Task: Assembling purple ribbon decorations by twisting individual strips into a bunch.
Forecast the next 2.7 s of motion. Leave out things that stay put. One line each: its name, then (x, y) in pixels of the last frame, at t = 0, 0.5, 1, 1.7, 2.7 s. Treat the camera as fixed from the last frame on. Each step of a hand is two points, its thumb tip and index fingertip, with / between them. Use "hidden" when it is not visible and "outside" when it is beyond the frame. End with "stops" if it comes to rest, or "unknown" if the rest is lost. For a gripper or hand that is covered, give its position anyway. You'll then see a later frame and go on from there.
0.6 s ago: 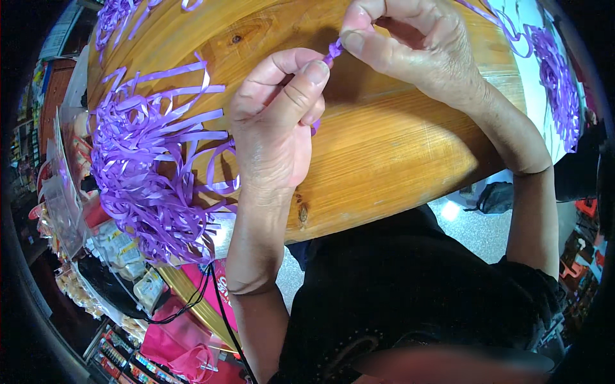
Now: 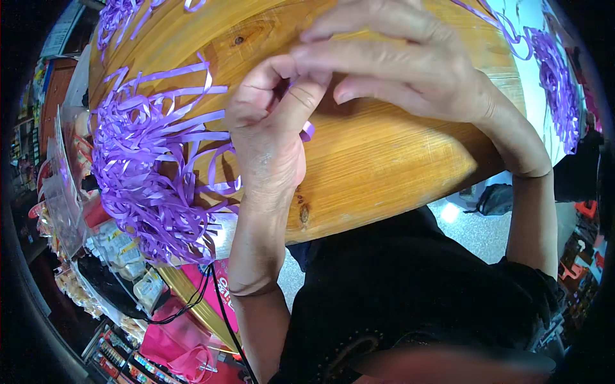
knotted purple ribbon strip: (300, 79) (327, 59) (322, 49) (303, 99) (285, 83)
left hand: (322, 70)/(318, 59) (303, 69)/(297, 65) (298, 62)/(294, 58) (87, 201)/(99, 201) (253, 112)/(236, 101)
right hand: (352, 54)/(317, 37) (373, 45)/(366, 34) (345, 76)/(316, 24) (429, 64)/(401, 52) (410, 50)/(392, 39)

